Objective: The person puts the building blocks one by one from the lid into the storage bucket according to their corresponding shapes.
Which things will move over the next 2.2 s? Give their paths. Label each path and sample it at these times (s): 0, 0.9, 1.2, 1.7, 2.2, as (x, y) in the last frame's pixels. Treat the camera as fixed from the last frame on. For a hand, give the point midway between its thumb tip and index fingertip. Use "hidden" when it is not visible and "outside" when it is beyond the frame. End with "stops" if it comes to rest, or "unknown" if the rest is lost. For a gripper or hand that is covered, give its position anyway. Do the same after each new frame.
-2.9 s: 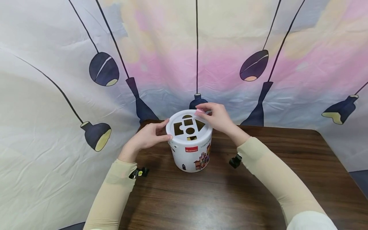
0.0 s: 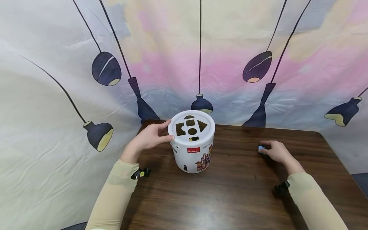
light blue building block: (261, 149) (263, 149) (261, 148) (228, 127) (195, 136)
right hand: (255, 146) (256, 150) (253, 146) (220, 126) (186, 135)

